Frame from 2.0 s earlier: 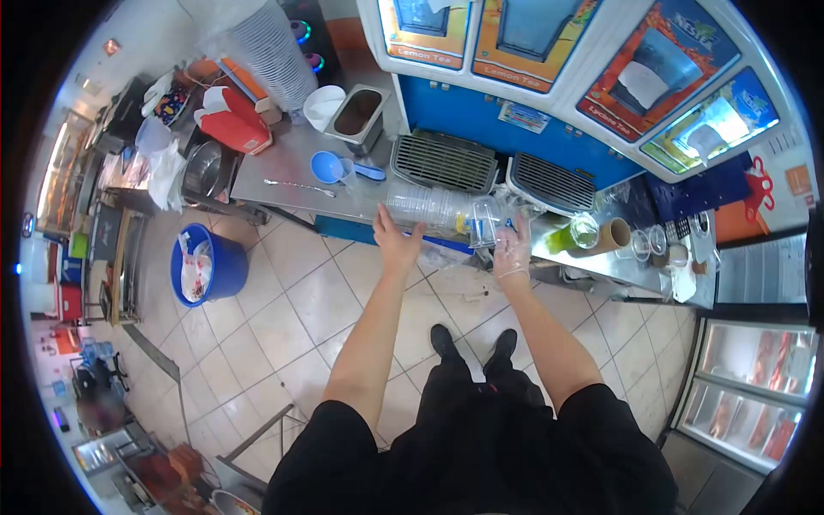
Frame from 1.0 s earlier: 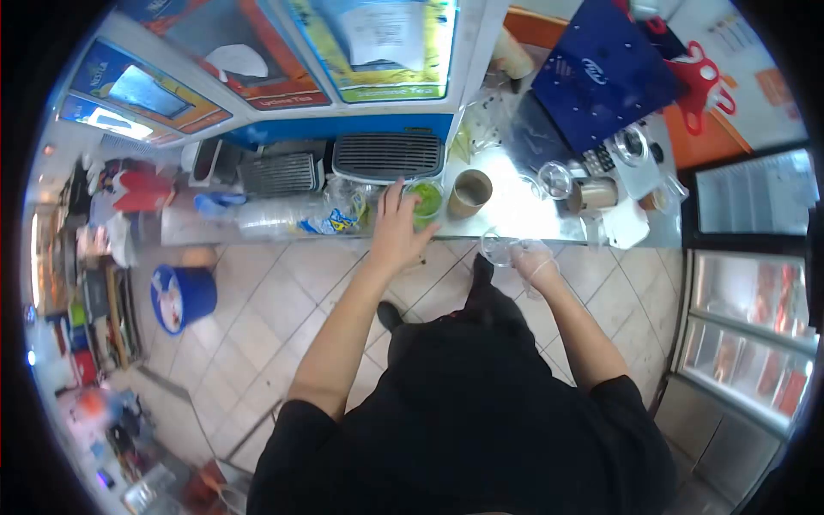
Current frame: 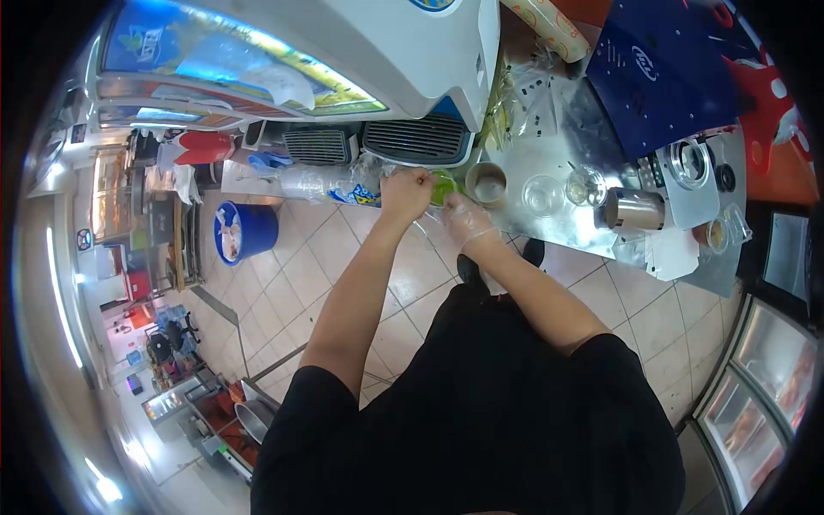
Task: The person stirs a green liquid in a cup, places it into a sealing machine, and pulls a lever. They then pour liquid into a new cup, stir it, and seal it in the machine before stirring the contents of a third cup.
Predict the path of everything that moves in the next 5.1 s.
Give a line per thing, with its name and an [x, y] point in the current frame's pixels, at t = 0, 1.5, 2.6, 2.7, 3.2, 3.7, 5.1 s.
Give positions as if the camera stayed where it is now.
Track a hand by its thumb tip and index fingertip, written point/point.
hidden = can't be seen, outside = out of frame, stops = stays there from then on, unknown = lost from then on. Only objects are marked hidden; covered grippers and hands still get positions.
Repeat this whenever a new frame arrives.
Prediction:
clear plastic cup: [440, 189] [431, 215] [361, 227] [366, 223] [403, 185] [423, 185] [423, 185]
clear plastic cup: [435, 225] [468, 236] [411, 226] [416, 230] [499, 245] [711, 186] hidden
sliding metal cup tray of the sealer: [690, 180] [690, 180] [690, 180] [690, 180] [690, 180] [690, 180] [668, 137]
left hand: [434, 175]/[429, 179] [436, 231]/[417, 194] [366, 254]/[362, 212] [374, 252]/[362, 204] [422, 201]/[403, 168] [434, 212]/[399, 200] [554, 351]/[551, 343]
right hand: [444, 206]/[448, 205] [479, 229]/[496, 245] [421, 219]/[433, 229] [428, 224]/[437, 235] [522, 247]/[515, 263] [728, 191]/[710, 205] [669, 134]/[655, 138]

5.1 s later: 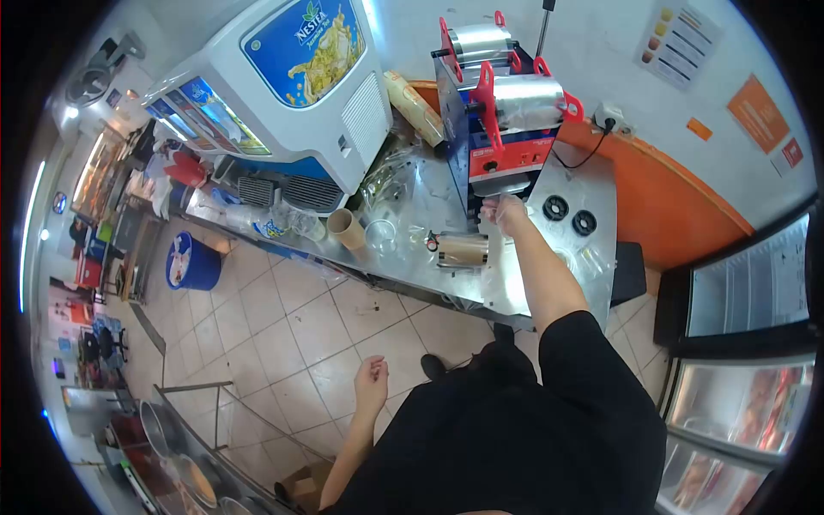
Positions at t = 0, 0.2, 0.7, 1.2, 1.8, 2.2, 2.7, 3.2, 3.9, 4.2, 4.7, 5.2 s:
sliding metal cup tray of the sealer: [500, 188] [498, 185] hidden hidden [512, 192] [503, 204] [507, 213] [504, 194] hidden hidden hidden hidden
large roll of clear sealing film: [525, 102] [525, 102] [514, 96] [505, 99] [511, 96] [518, 102] stops
small roll of clear sealing film: [480, 44] [480, 44] [480, 44] [480, 44] [480, 44] [480, 44] [480, 44] [480, 40] [469, 44] [503, 41] stops
left hand: [384, 361]/[383, 356] [443, 283]/[443, 274] [553, 103]/[542, 72] [541, 73]/[523, 78] [548, 76]/[540, 73] [554, 95]/[548, 78] [544, 76]/[531, 69] [510, 58]/[491, 59] [491, 25]/[480, 20] [523, 0]/outside [550, 105]/[537, 77] [517, 53]/[493, 37]
right hand: [502, 186]/[489, 192] [495, 186]/[487, 192] [591, 189]/[583, 197] [569, 45]/[562, 42] [517, 208]/[510, 217] [508, 214]/[503, 218] [515, 235]/[513, 241] [498, 203]/[492, 200] [509, 216]/[504, 223] [546, 135]/[538, 89] [541, 77]/[523, 68] outside

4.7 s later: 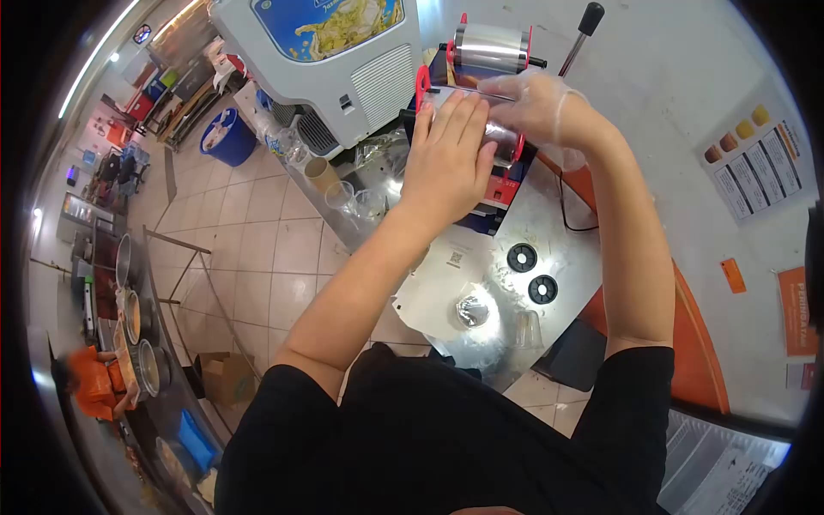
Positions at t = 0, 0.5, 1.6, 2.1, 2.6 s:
sealer lever with black grip: [575, 49] [574, 56] hidden hidden [536, 204]
large roll of clear sealing film: [471, 122] [486, 127] [483, 139] stops
left hand: [488, 142]/[484, 102] [506, 70]/[497, 45] unknown
right hand: [499, 104]/[497, 88] [598, 1]/[598, 8] unknown

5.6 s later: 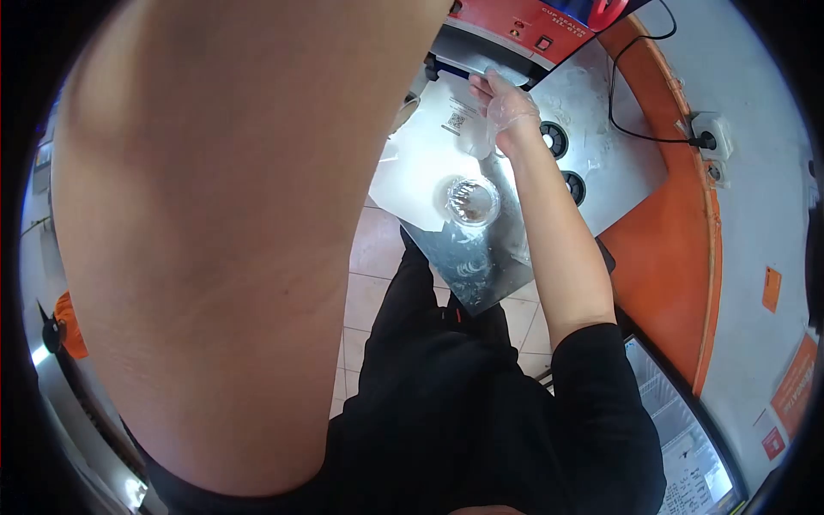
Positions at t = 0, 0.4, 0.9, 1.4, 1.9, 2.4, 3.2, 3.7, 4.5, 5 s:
clear plastic cup: hidden hidden hidden [472, 69] [461, 67] [464, 68] [465, 66] [463, 68] [450, 67] [469, 70]

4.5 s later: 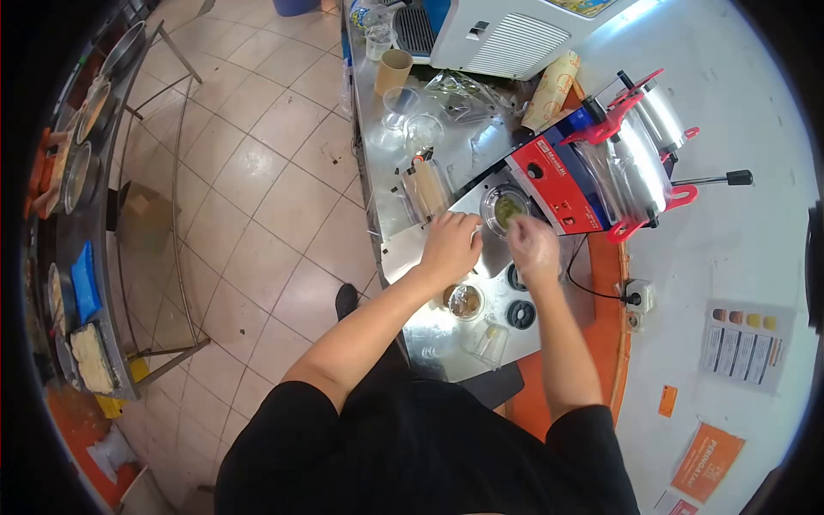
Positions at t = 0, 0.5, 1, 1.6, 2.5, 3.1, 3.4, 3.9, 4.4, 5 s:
clear plastic cup: [509, 209] [515, 212] [527, 222] [448, 347] [381, 367] [416, 367] [431, 354] [439, 373] [446, 332] [400, 147]
left hand: [477, 232]/[480, 220] [501, 236]/[498, 186] [531, 244]/[518, 198] [468, 344]/[463, 283] [419, 364]/[403, 304] [464, 361]/[441, 306] [472, 353]/[448, 292] [475, 367]/[457, 305] [462, 352]/[455, 273] [361, 148]/[395, 103]
right hand: [516, 223]/[517, 222] [529, 226]/[510, 208] [530, 240]/[517, 235] [464, 350]/[465, 345] [398, 361]/[405, 354] [438, 350]/[452, 343] [452, 331]/[465, 326] [449, 336]/[457, 322] [487, 327]/[509, 297] [362, 187]/[401, 149]

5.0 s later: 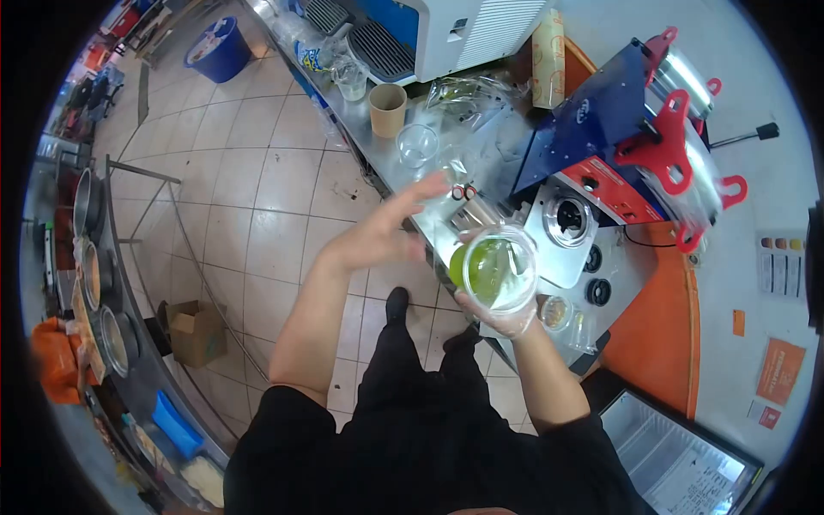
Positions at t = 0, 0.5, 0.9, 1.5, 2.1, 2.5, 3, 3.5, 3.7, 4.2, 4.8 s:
clear plastic cup: [494, 268] [526, 237] [508, 258] [559, 352] [673, 323] [637, 272] [633, 264] stops
clear plastic cup: [416, 145] [417, 150] [472, 249] [517, 311] [580, 306] [608, 252] [585, 225] [575, 206] hidden hidden hidden
sliding metal cup tray of the sealer: [561, 234] [561, 234] [561, 234] [561, 234] [561, 234] [561, 234] [561, 234] [561, 227] [575, 216] hidden hidden
large roll of clear sealing film: [689, 187] [689, 187] [689, 187] [689, 187] [689, 187] [689, 187] [689, 187] [689, 187] [689, 187] [696, 174] [673, 162]
left hand: [431, 251]/[431, 173] [429, 162]/[396, 133] [481, 279]/[479, 207] [521, 353]/[527, 269] [587, 327]/[583, 266] [604, 261]/[600, 203] [583, 236]/[575, 191] [576, 257]/[600, 220] [631, 264]/[669, 245] [697, 228]/[724, 192] [721, 169]/[697, 149]
right hand: [457, 299]/[473, 238] [488, 254]/[540, 221] [526, 279]/[540, 206] [563, 357]/[591, 290] [648, 314]/[674, 299] [619, 269]/[635, 265] [614, 313]/[616, 308] [546, 242]/[539, 234] [555, 201]/[548, 189] [626, 285]/[618, 274] [724, 240]/[754, 213]

